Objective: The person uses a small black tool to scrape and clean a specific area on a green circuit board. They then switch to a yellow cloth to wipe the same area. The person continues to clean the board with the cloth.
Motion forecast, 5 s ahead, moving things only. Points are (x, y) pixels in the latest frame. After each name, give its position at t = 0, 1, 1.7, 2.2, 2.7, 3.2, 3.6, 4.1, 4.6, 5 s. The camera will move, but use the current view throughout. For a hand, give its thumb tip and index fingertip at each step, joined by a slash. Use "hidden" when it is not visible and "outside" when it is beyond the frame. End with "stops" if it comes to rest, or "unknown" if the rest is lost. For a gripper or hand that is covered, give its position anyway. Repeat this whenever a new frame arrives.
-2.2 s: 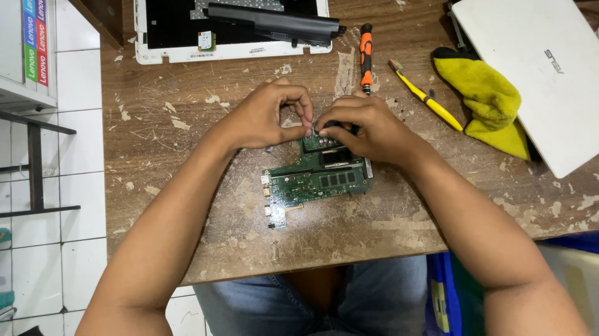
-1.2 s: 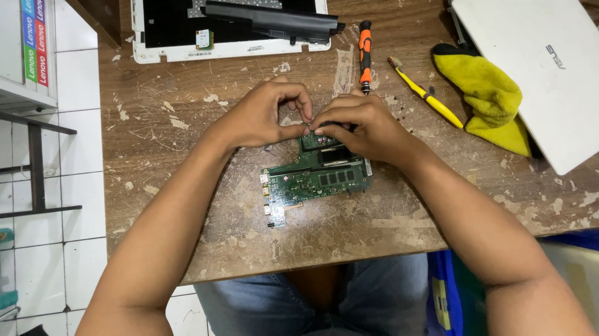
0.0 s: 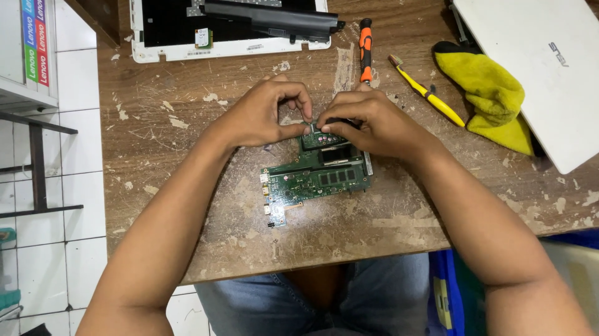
small black scraping tool: (341, 120) (332, 127) (330, 116) (326, 110) stops
right hand: (324, 130)/(314, 128) (313, 135)/(304, 130) (314, 122)/(307, 118) (314, 118)/(306, 115) (314, 122)/(306, 119) (315, 119)/(309, 113) stops

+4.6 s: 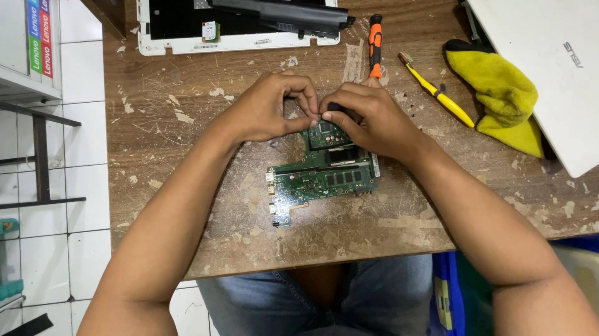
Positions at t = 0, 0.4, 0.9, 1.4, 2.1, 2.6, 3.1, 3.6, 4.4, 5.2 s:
small black scraping tool: (335, 107) (336, 107) (334, 112) (334, 119) (337, 121) (337, 122) (345, 116) (343, 116) (339, 100) (344, 95)
left hand: (311, 128)/(316, 117) (312, 127)/(315, 117) (311, 128)/(313, 119) (311, 127)/(312, 118) (311, 126)/(313, 118) (311, 127)/(313, 117) (313, 126)/(314, 117) (315, 129)/(315, 115) (316, 114)/(317, 110) (322, 97)/(322, 96)
right hand: (324, 113)/(316, 106) (324, 114)/(316, 108) (320, 118)/(314, 115) (321, 127)/(314, 124) (323, 128)/(313, 125) (321, 131)/(312, 128) (325, 118)/(324, 112) (330, 125)/(327, 109) (342, 106)/(347, 99) (454, 70)/(477, 65)

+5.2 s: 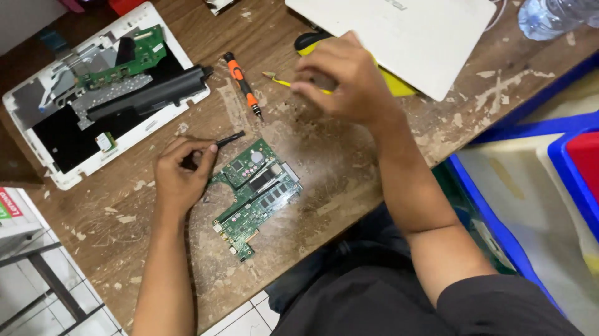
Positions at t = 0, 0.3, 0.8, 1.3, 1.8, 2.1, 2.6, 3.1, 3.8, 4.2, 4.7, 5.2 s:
green circuit board: (255, 193) (255, 193) (257, 193) (256, 195) (262, 190) (258, 202) (294, 165) (296, 143) (298, 149) stops
yellow cloth with dark trim: (388, 82) (358, 65) (351, 64) (329, 44) (303, 63) (309, 64) (313, 65) (319, 67) (305, 73) (303, 75) (304, 73) (308, 72)
left hand: (217, 147)/(216, 147) (216, 147)/(212, 142) (231, 161)/(221, 157) (246, 188)/(233, 156) (276, 211)/(228, 162) (255, 197)/(242, 165) (276, 157)/(283, 127) (280, 122)/(280, 122) (290, 116)/(293, 106) stops
right hand: (287, 88)/(300, 76) (367, 87)/(385, 80) (369, 66)/(375, 65) outside/(369, 18) (298, 69)/(300, 64) (303, 69)/(298, 64) (306, 69)/(296, 68) (309, 74)/(298, 74) (310, 113)/(301, 111) (308, 118)/(299, 109) (302, 109)/(297, 107) (311, 111)/(302, 110)

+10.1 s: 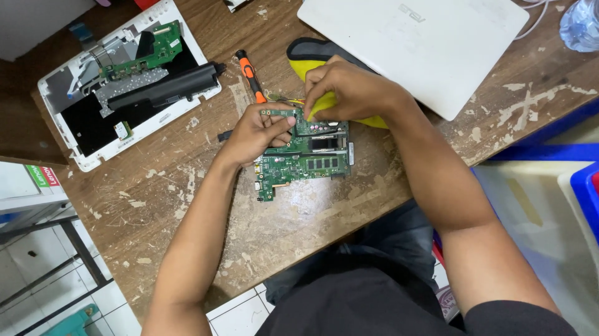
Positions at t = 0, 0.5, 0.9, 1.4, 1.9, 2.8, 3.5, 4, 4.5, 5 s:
green circuit board: (303, 150) (303, 151) (302, 154) (303, 157) (303, 161) (298, 171) stops
yellow cloth with dark trim: (314, 75) (315, 77) (321, 82) (310, 80) (314, 85) (303, 86) stops
left hand: (294, 122)/(297, 110) (294, 128)/(299, 110) (293, 134)/(299, 116) (297, 135)/(303, 122) (297, 139)/(298, 138) (304, 144)/(305, 147) stops
right hand: (314, 125)/(306, 121) (311, 115)/(304, 111) (313, 107)/(307, 103) (300, 121)/(294, 115) (300, 111)/(297, 107) (289, 120)/(284, 117) (291, 128)/(286, 124) (291, 124)/(289, 122) (292, 131)/(290, 126) (296, 128)/(291, 124)

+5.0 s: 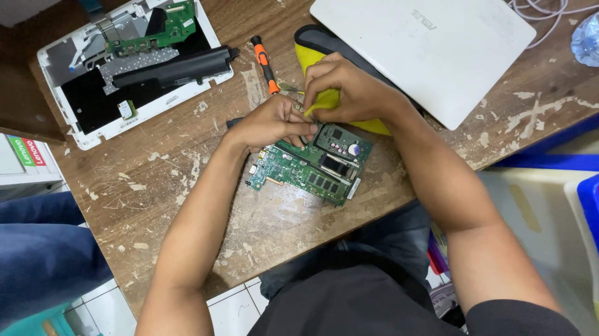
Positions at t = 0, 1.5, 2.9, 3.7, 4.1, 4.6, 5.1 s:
green circuit board: (312, 160) (312, 159) (303, 171) (275, 171) (237, 171) (226, 173) (225, 175)
yellow cloth with dark trim: (323, 77) (334, 86) (351, 77) (344, 77) (337, 77) (353, 85) (353, 85)
left hand: (316, 132)/(317, 134) (316, 133)/(318, 130) (304, 148)/(304, 145) (250, 135)/(256, 132) (204, 142)/(207, 137) (189, 147)/(192, 145) (190, 149)/(194, 144)
right hand: (311, 119)/(307, 114) (318, 118)/(315, 114) (327, 70)/(325, 75) (320, 74)/(322, 75) (314, 77)/(317, 76) (267, 123)/(236, 117) (269, 123)/(248, 118)

